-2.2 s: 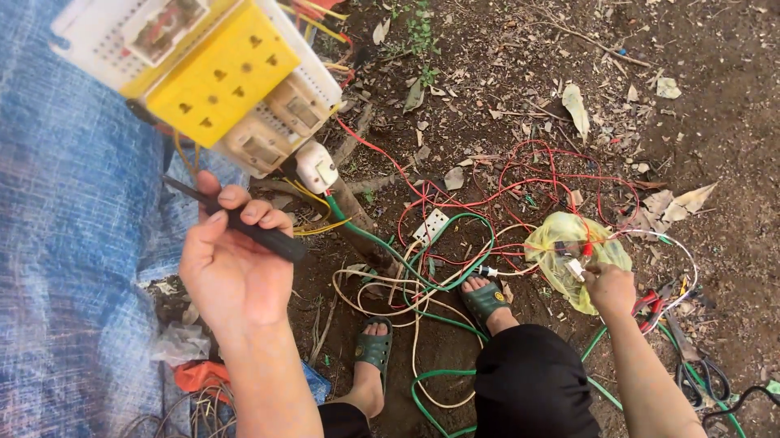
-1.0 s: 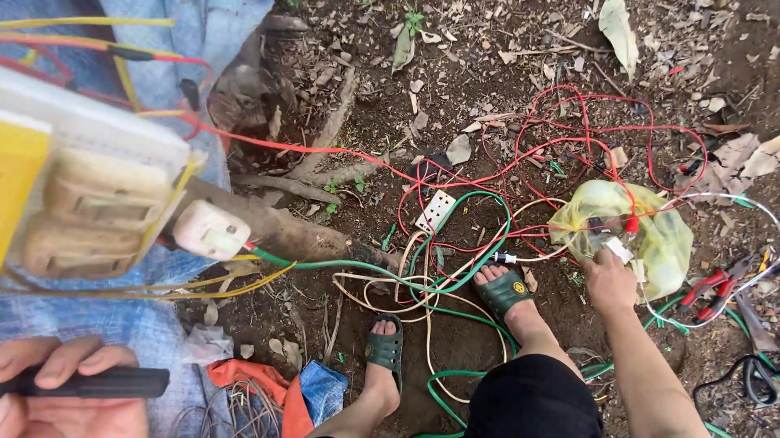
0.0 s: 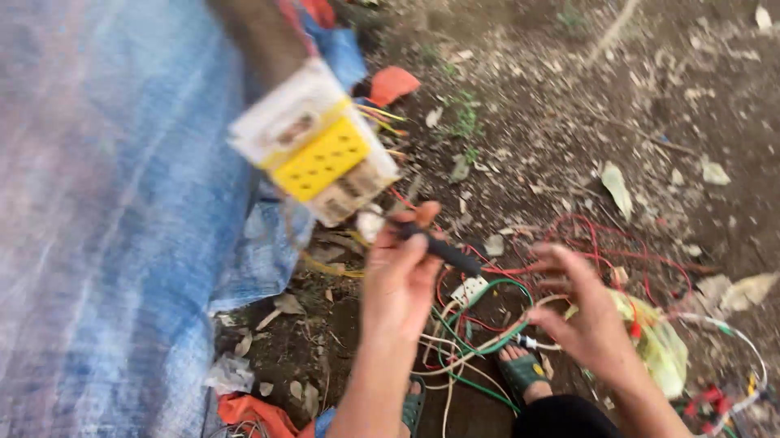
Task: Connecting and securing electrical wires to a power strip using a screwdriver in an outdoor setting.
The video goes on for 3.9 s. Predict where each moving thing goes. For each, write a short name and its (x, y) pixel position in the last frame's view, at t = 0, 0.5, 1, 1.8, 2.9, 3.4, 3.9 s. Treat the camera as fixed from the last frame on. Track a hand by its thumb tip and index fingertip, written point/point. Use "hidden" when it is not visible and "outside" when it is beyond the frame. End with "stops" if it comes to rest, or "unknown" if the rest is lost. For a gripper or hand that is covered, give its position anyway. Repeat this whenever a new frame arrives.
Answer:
black screwdriver: (429, 245) (443, 233) (435, 218) (431, 214) (431, 215) (426, 211) (431, 215)
left hand: (422, 243)/(406, 219) (429, 222)/(424, 191) (424, 215)/(418, 178) (420, 211)/(419, 182) stops
right hand: (529, 318)/(542, 246) (452, 255)/(461, 234) (443, 237)/(451, 221) (427, 234)/(433, 212) (434, 240)/(446, 211) (441, 238)/(439, 228) (439, 245)/(456, 221)

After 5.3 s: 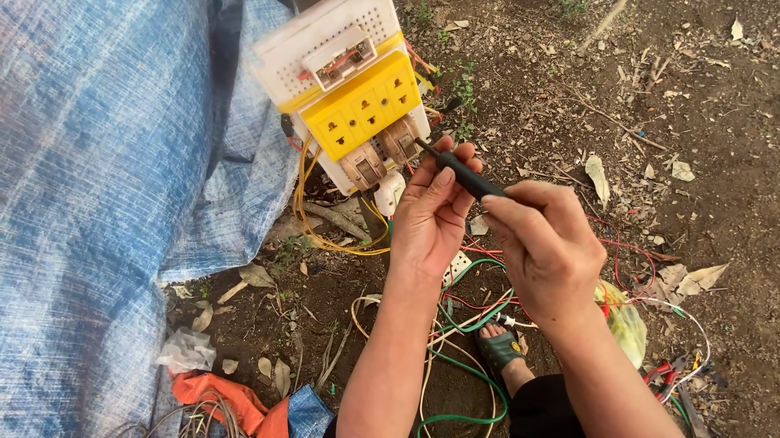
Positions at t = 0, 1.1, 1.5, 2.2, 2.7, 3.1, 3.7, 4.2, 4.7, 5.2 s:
right hand: (489, 208)/(489, 198) (477, 221)/(516, 175) (498, 209)/(513, 191) (497, 211)/(511, 197) (484, 215)/(485, 213) (478, 204)/(488, 184) (476, 218)/(486, 179) (474, 219)/(503, 180) (486, 210)/(504, 187) (484, 219)/(489, 197)

